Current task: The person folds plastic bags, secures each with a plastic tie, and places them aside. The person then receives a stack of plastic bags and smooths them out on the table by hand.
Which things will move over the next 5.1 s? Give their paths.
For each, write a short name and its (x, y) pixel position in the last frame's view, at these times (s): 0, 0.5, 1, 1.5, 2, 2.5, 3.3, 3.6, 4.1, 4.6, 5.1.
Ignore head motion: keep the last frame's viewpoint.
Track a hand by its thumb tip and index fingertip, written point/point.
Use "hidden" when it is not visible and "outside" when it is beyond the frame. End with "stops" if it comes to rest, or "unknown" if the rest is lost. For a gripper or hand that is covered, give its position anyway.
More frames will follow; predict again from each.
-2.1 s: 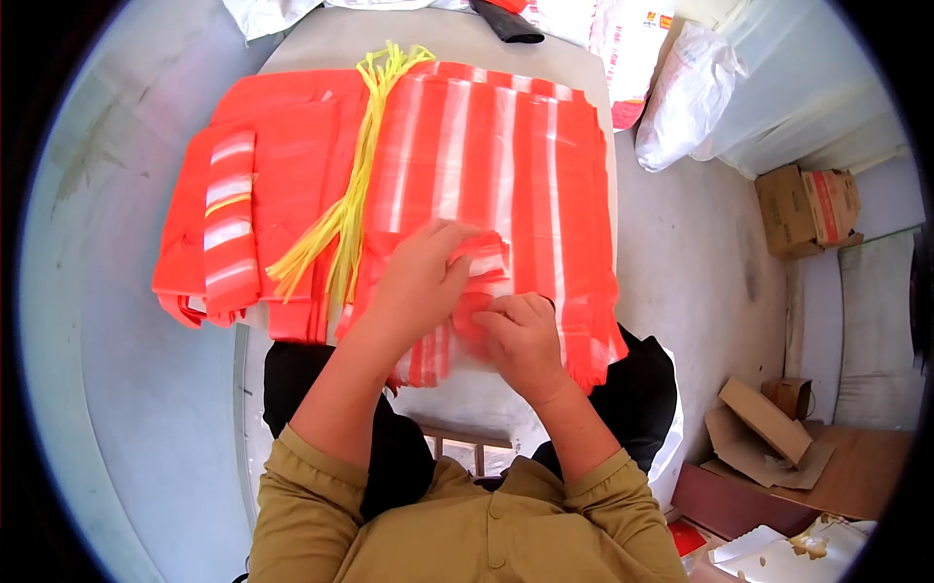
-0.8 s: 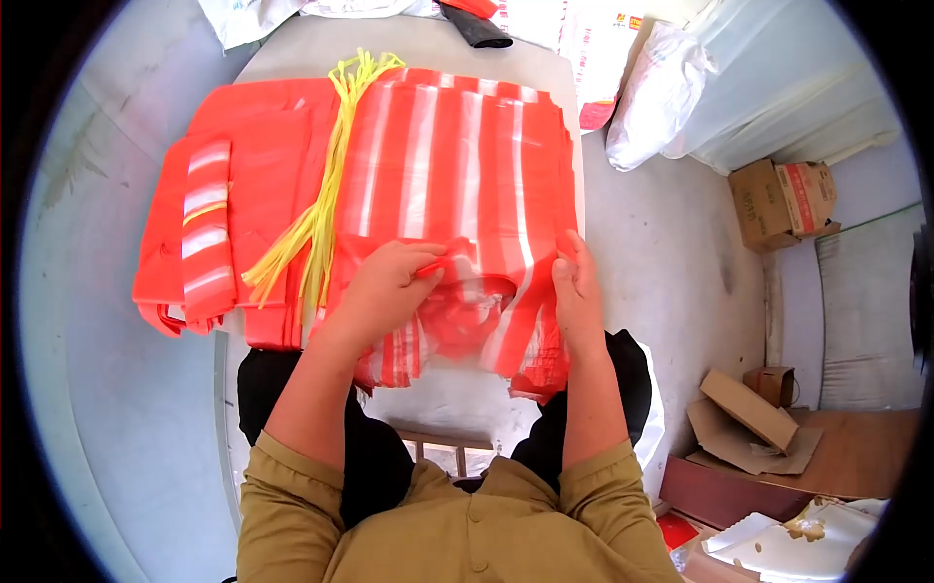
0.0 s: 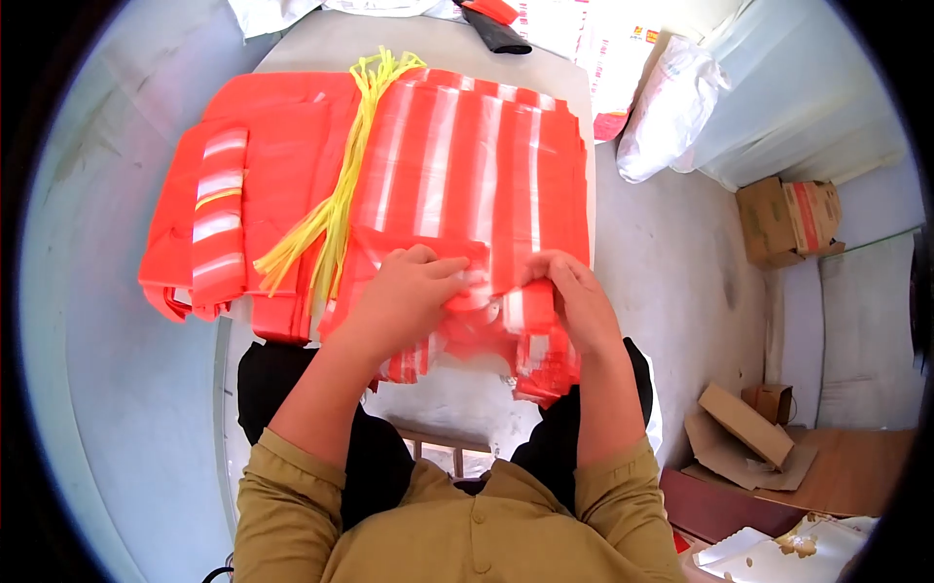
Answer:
red and white striped plastic bag: (467, 204) (464, 183) (463, 183) (463, 181) (465, 180) (467, 180) (463, 178) (465, 178) (459, 216) (454, 209) (466, 207)
left hand: (444, 297)/(473, 280) (440, 303)/(463, 287) (449, 301)/(460, 288) (444, 296)/(462, 282) (452, 270)/(451, 261) (458, 258)/(455, 244) (436, 268)/(451, 244) (424, 258)/(438, 238) (404, 286)/(392, 270) (379, 253)/(367, 254) (379, 236)/(362, 235)
right hand: (553, 257)/(528, 265) (500, 252)/(489, 232) (476, 256)/(473, 230) (467, 263)/(466, 236) (481, 253)/(466, 236) (494, 279)/(481, 263) (490, 280)/(477, 252) (499, 269)/(477, 245) (518, 292)/(512, 287) (505, 243)/(507, 238) (564, 275)/(557, 270)

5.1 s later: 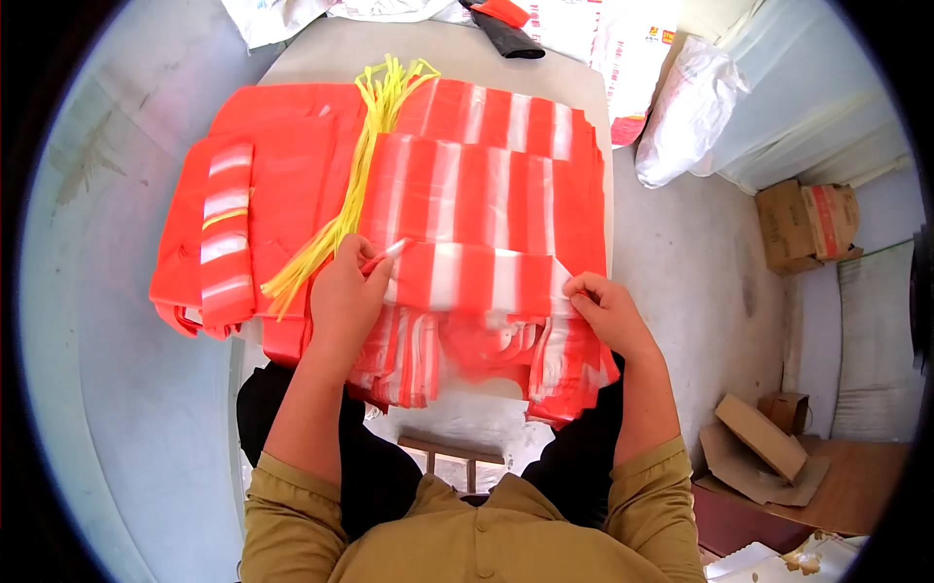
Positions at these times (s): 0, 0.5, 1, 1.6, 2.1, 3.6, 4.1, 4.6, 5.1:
red and white striped plastic bag: (476, 230) (486, 231) (490, 227) (486, 250) (488, 249) (503, 253) (501, 252) (558, 228) (503, 253)
left hand: (386, 262)/(368, 260) (386, 298)/(387, 258) (369, 298)/(381, 262) (377, 247)/(368, 240) (379, 245)/(365, 221) (400, 242)/(384, 196) (435, 273)/(464, 235) (446, 286)/(447, 259) (479, 334)/(463, 286)
right hand: (578, 299)/(571, 293) (573, 304)/(567, 290) (584, 307)/(575, 283) (587, 259)/(589, 254) (585, 253)/(596, 236) (597, 245)/(609, 218) (551, 271)/(536, 246) (663, 237)/(696, 213) (484, 331)/(471, 286)

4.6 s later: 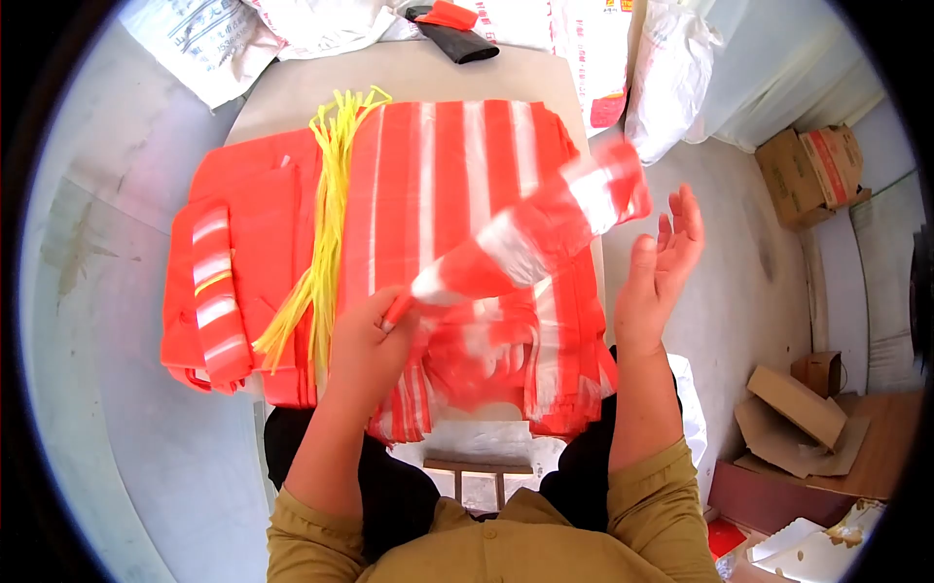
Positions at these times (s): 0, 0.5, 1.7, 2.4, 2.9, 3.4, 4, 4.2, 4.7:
red and white striped plastic bag: (522, 240) (472, 276) (498, 302) (505, 312) (519, 292) (516, 298) (519, 300) (522, 302) (536, 309)
yellow plastic tie: hidden hidden hidden hidden hidden hidden hidden (314, 258) (372, 271)
left hand: (413, 324)/(411, 295) (459, 364)/(441, 315) (470, 343)/(474, 331) (488, 358)/(484, 333) (500, 400)/(506, 369) (280, 304)/(279, 295) (322, 278)/(315, 262) (302, 271)/(304, 259) (372, 288)/(374, 260)
right hand: (636, 233)/(672, 195) (462, 361)/(440, 319) (497, 301)/(533, 228) (509, 289)/(525, 241) (505, 308)/(516, 243) (508, 307)/(515, 248) (512, 307)/(521, 251) (517, 306)/(524, 250) (536, 284)/(542, 233)

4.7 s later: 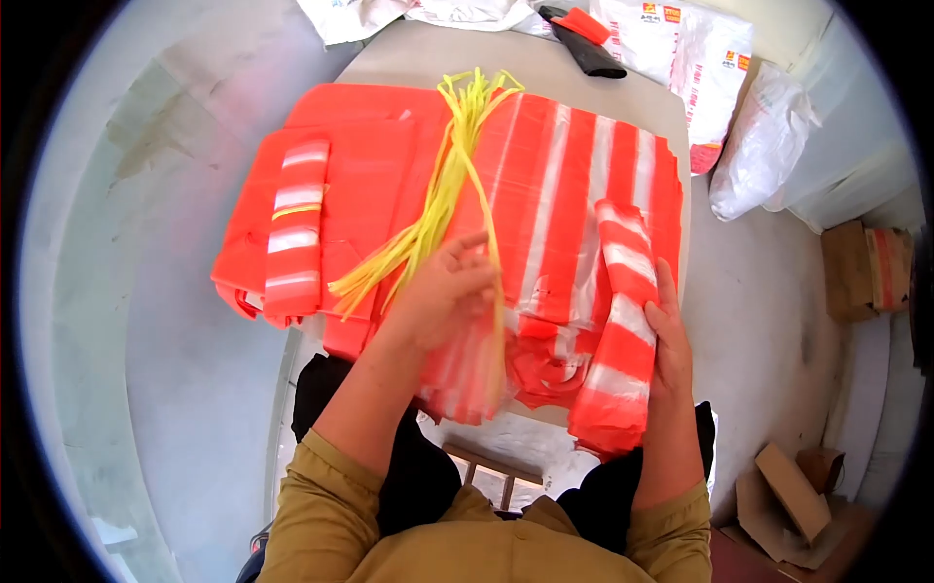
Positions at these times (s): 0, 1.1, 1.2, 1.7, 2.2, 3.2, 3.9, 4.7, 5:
red and white striped plastic bag: (625, 328) (544, 296) (537, 289) (540, 297) (540, 297) (540, 297) (540, 297) (555, 295) (562, 300)
yellow plastic tie: (493, 248) (512, 259) (509, 255) (582, 293) (591, 291) (559, 278) (569, 303) (565, 284) (569, 292)
left hand: (491, 265)/(495, 238) (542, 291)/(534, 260) (530, 286)/(517, 249) (491, 288)/(497, 275) (551, 302)/(563, 289) (554, 291)/(567, 272) (555, 303)/(564, 292) (527, 274)/(524, 266) (539, 287)/(531, 281)
right hand: (645, 305)/(651, 260) (626, 312)/(626, 287) (638, 312)/(638, 303) (658, 297)/(647, 319) (626, 305)/(597, 267) (580, 313)/(584, 279) (575, 316)/(573, 305) (610, 297)/(608, 293) (616, 294)/(612, 308)

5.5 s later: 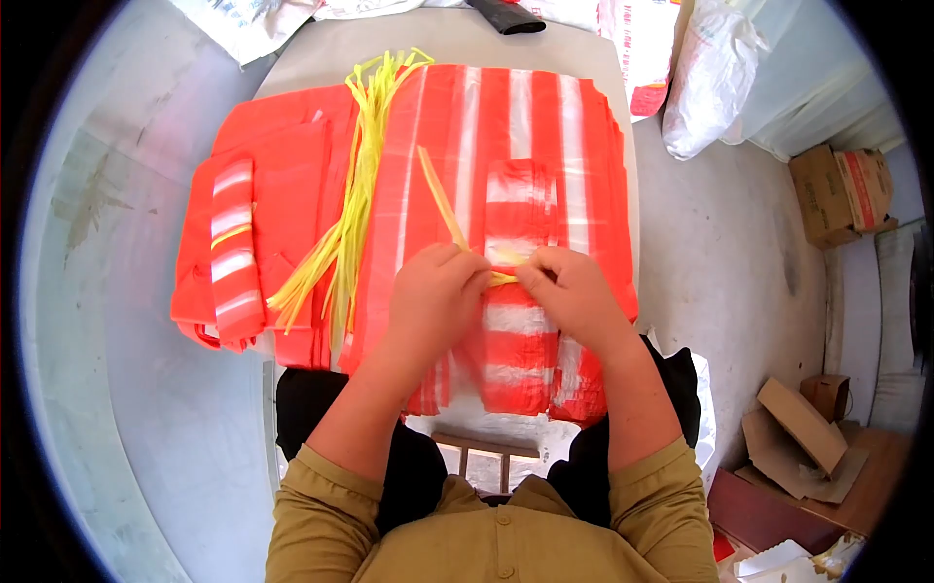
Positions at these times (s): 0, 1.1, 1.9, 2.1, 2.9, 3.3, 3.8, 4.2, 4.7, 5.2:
red and white striped plastic bag: (520, 284) (504, 285) (506, 285) (506, 285) (504, 288) (482, 290) (482, 312) (513, 299) (510, 286) (517, 277)
yellow plastic tie: (504, 277) (504, 277) (507, 275) (505, 280) (505, 288) (472, 295) (475, 309) (512, 283) (502, 272) (511, 265)
left hand: (485, 276)/(481, 268) (504, 281)/(496, 284) (498, 287)/(493, 282) (494, 280)/(491, 280) (471, 271)/(461, 262) (469, 299)/(460, 282) (483, 307)/(465, 277) (500, 339)/(497, 305) (505, 360)/(472, 295) (501, 375)/(474, 301)
right hand: (521, 270)/(533, 284) (516, 293)/(513, 278) (519, 283)/(512, 262) (518, 288)/(508, 269) (545, 288)/(541, 248) (554, 283)/(543, 216) (508, 304)/(531, 233) (533, 286)/(558, 225) (522, 296)/(553, 234) (536, 280)/(571, 216)

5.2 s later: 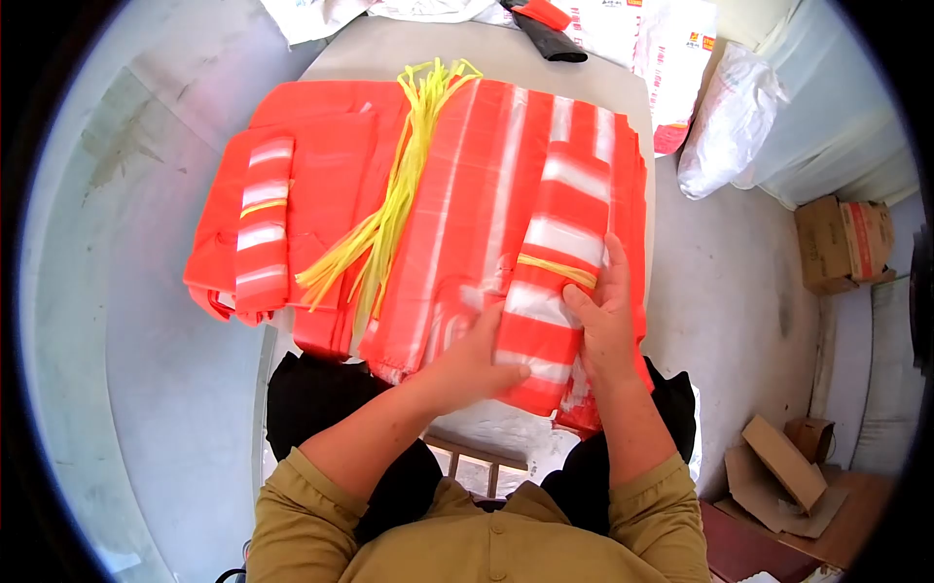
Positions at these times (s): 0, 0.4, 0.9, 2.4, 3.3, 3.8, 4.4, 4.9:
red and white striped plastic bag: (552, 283) (536, 290) (503, 293) (219, 232) (220, 226) stops
yellow plastic tie: (556, 268) (542, 270) (517, 256) (217, 218) (216, 218) (224, 216) stops
left hand: (521, 374)/(500, 304) (523, 364)/(498, 311) (493, 350)/(483, 280) (205, 289)/(195, 277) (267, 259)/(236, 239) (411, 290)/(421, 252) (506, 358)/(517, 334) (509, 372)/(514, 354)
right hand: (567, 288)/(601, 236) (557, 296)/(584, 244) (572, 282)/(577, 241) (578, 274)/(564, 244) (567, 281)/(543, 266) (532, 307)/(530, 270) (545, 295)/(545, 254) (532, 292)/(531, 246)

